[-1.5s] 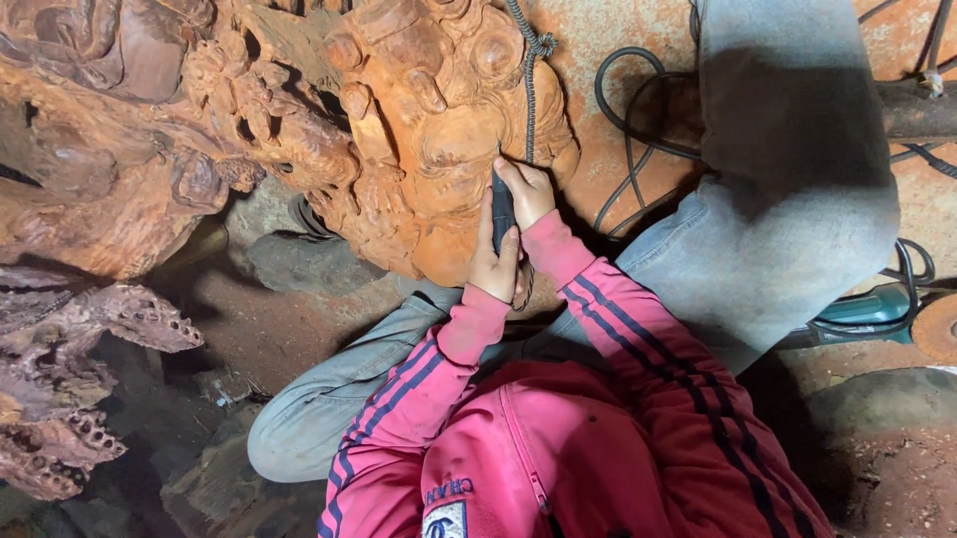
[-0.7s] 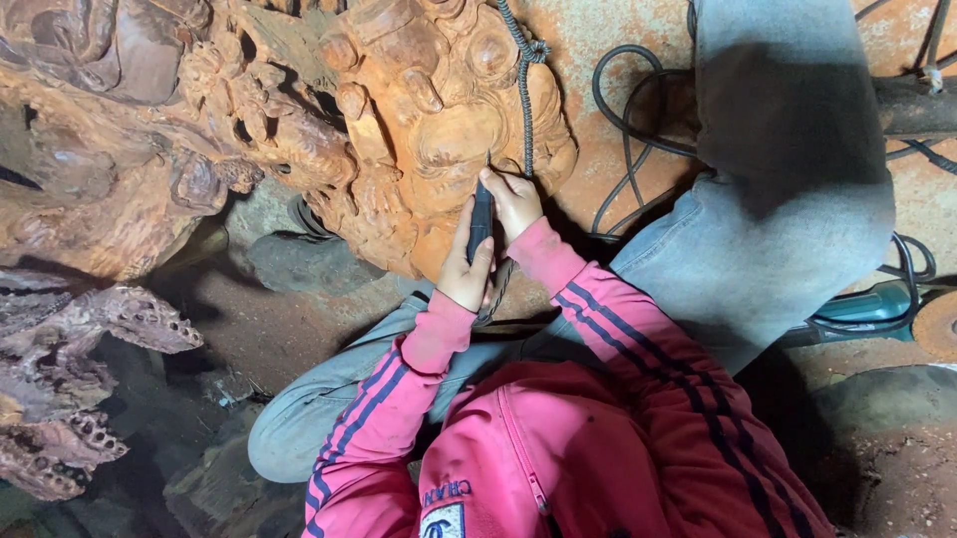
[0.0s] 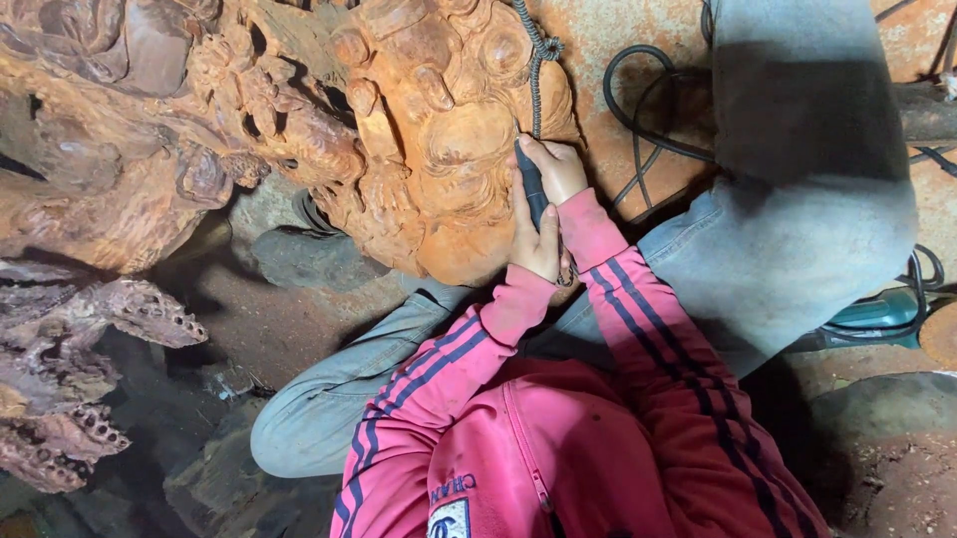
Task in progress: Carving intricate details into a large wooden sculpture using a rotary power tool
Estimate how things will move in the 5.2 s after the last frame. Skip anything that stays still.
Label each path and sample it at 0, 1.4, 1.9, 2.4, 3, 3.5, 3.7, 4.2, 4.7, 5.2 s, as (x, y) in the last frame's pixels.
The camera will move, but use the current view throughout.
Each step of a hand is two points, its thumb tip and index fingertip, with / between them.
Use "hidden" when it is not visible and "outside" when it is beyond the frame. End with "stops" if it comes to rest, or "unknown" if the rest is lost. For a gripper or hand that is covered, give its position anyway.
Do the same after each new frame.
dark handheld rotary carving tool: (534, 194) (486, 215) (515, 193) (522, 184) (539, 177) (542, 188) (542, 190) (527, 230) (518, 204) (524, 195)
left hand: (549, 208)/(515, 173) (490, 236)/(476, 187) (527, 211)/(500, 172) (537, 202)/(506, 164) (556, 195)/(517, 158) (552, 190)/(514, 157) (550, 194)/(511, 158) (538, 231)/(495, 197) (527, 218)/(503, 182) (534, 208)/(507, 174)
right hand: (514, 137)/(514, 164) (495, 155)/(495, 184) (503, 133)/(501, 163) (503, 124)/(505, 157) (510, 118)/(516, 150) (512, 123)/(525, 154) (511, 125)/(519, 155) (486, 164)/(504, 189) (510, 142)/(522, 180) (511, 131)/(518, 165)

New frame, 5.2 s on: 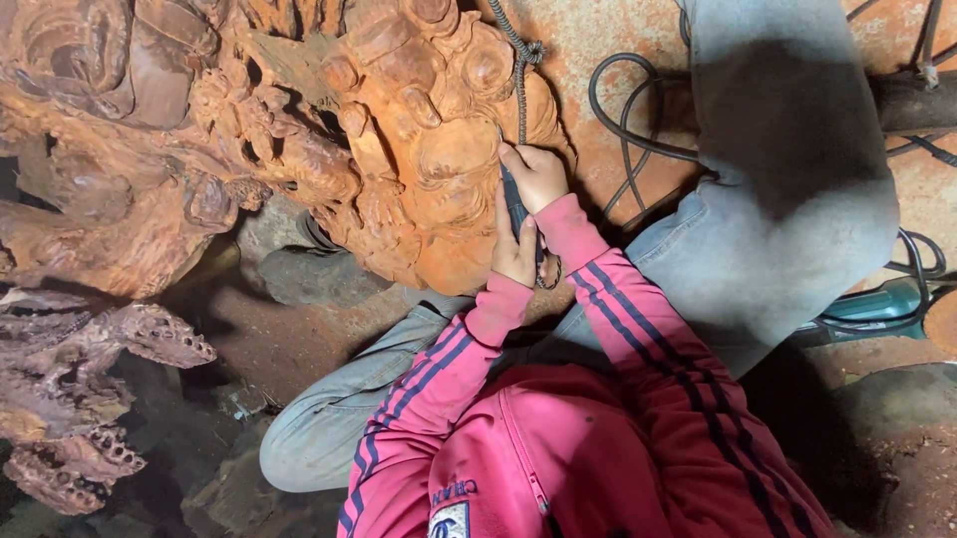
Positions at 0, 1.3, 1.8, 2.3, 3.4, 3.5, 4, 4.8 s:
dark handheld rotary carving tool: (516, 208) (520, 204) (523, 210) (531, 197) (536, 201) (528, 211) (536, 204) (525, 205)
left hand: (526, 220)/(499, 188) (529, 213)/(499, 181) (520, 214)/(500, 175) (450, 185)/(460, 130) (486, 229)/(497, 205) (497, 234)/(504, 212) (547, 217)/(546, 209) (545, 201)/(541, 188)
right hand: (500, 147)/(509, 179) (495, 142)/(502, 174) (510, 140)/(511, 169) (549, 118)/(531, 149) (559, 120)/(536, 150) (535, 131)/(519, 160) (513, 141)/(512, 168) (494, 141)/(502, 145)

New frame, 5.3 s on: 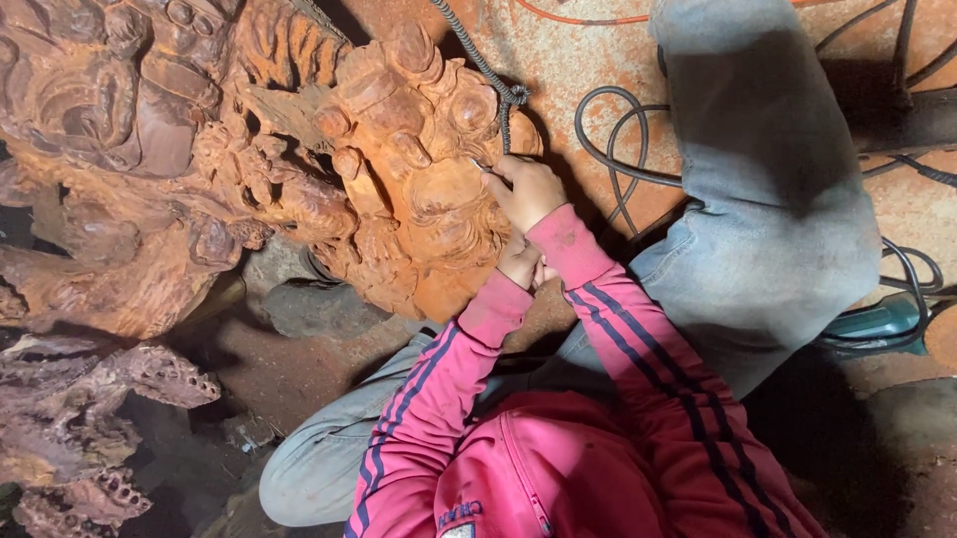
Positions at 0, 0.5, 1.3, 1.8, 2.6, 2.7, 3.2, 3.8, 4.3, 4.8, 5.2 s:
dark handheld rotary carving tool: (523, 235) (496, 260) (460, 263) (455, 262) (457, 259) (458, 258) (458, 258) (449, 263) (457, 260) (458, 257) (465, 254)
left hand: (537, 238)/(532, 224) (500, 263)/(508, 271) (462, 276)/(464, 288) (459, 273)/(457, 283) (461, 273)/(457, 281) (463, 273)/(458, 281) (463, 272)/(460, 281) (454, 278)/(451, 283) (463, 272)/(459, 280) (465, 271)/(459, 279) (473, 266)/(466, 278)
right hand: (487, 181)/(493, 175) (477, 205)/(486, 210) (467, 217)/(474, 233) (469, 216)/(474, 232) (470, 213)/(473, 229) (472, 212)/(474, 228) (469, 211)/(472, 223) (464, 216)/(468, 233) (466, 212)/(471, 227) (466, 207)/(470, 221) (473, 205)/(474, 218)

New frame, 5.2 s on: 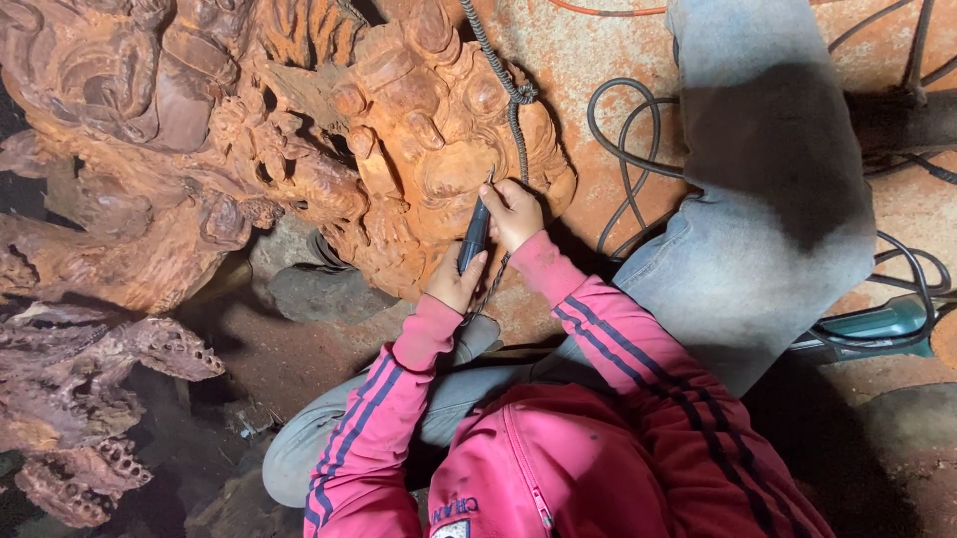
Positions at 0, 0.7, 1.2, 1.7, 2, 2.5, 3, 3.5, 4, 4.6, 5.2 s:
dark handheld rotary carving tool: (474, 238) (532, 238) (533, 238) (522, 242) (510, 245) (496, 246) (489, 232) (486, 244) (535, 224) (513, 228) (480, 238)
left hand: (482, 250)/(475, 262) (536, 247)/(544, 257) (538, 244)/(544, 254) (527, 246)/(532, 256) (516, 252)/(519, 263) (499, 259)/(502, 271) (490, 246)/(496, 256) (486, 259)/(491, 268) (541, 236)/(546, 242) (513, 234)/(520, 242) (477, 245)/(486, 256)
right hand: (485, 189)/(485, 203) (512, 179)/(513, 194) (517, 177)/(515, 195) (508, 180)/(506, 201) (502, 187)/(503, 208) (496, 190)/(501, 217) (493, 176)/(495, 203) (490, 192)/(495, 219) (518, 171)/(516, 198) (505, 167)/(523, 199) (488, 182)/(493, 214)

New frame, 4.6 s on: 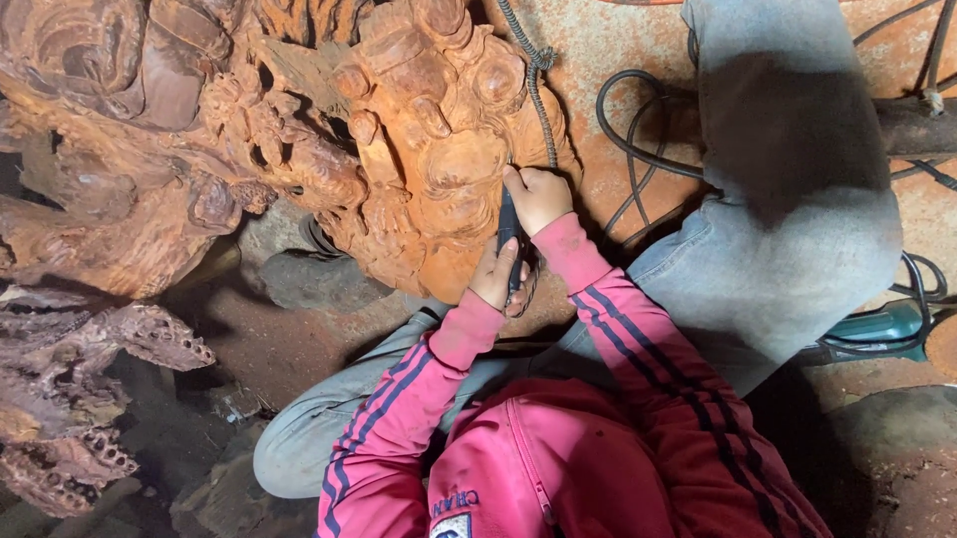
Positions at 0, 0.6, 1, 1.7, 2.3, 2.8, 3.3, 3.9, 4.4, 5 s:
dark handheld rotary carving tool: (508, 232) (475, 241) (473, 241) (486, 236) (485, 234) (478, 235) (497, 239) (486, 237) (481, 244) (495, 252)
left hand: (509, 238)/(516, 246) (473, 249)/(481, 259) (470, 251)/(478, 259) (486, 243)/(492, 253) (487, 243)/(491, 254) (478, 249)/(482, 258) (497, 252)/(500, 261) (486, 251)/(486, 268) (479, 258)/(483, 274) (493, 264)/(501, 274)
right hand: (503, 169)/(519, 202) (485, 184)/(488, 217) (487, 184)/(488, 215) (493, 177)/(502, 214) (496, 175)/(499, 208) (494, 177)/(495, 209) (507, 182)/(512, 218) (503, 185)/(501, 215) (495, 194)/(494, 223) (493, 197)/(504, 227)

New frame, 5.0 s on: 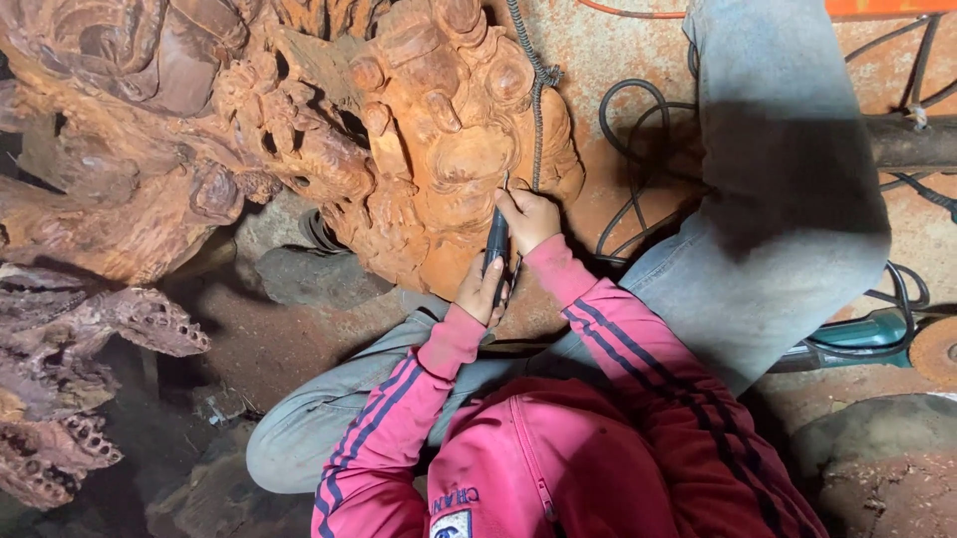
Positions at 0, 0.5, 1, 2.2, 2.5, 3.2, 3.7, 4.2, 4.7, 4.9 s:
dark handheld rotary carving tool: (496, 247) (483, 252) (468, 249) (447, 216) (446, 218) (441, 219) (438, 218) (434, 218) stops
left hand: (495, 258)/(502, 269) (482, 265)/(490, 275) (468, 263)/(470, 267) (450, 239)/(451, 197) (451, 238)/(451, 198) (441, 240)/(444, 200) (442, 239)/(443, 199) (436, 241)/(437, 201) stops
right hand: (495, 192)/(505, 223) (483, 199)/(490, 228) (468, 199)/(476, 227) (473, 169)/(471, 191) (472, 170)/(468, 192) (469, 174)/(463, 196) (467, 173)/(460, 198) (464, 174)/(458, 198) (458, 175)/(453, 199) (456, 175)/(451, 199)

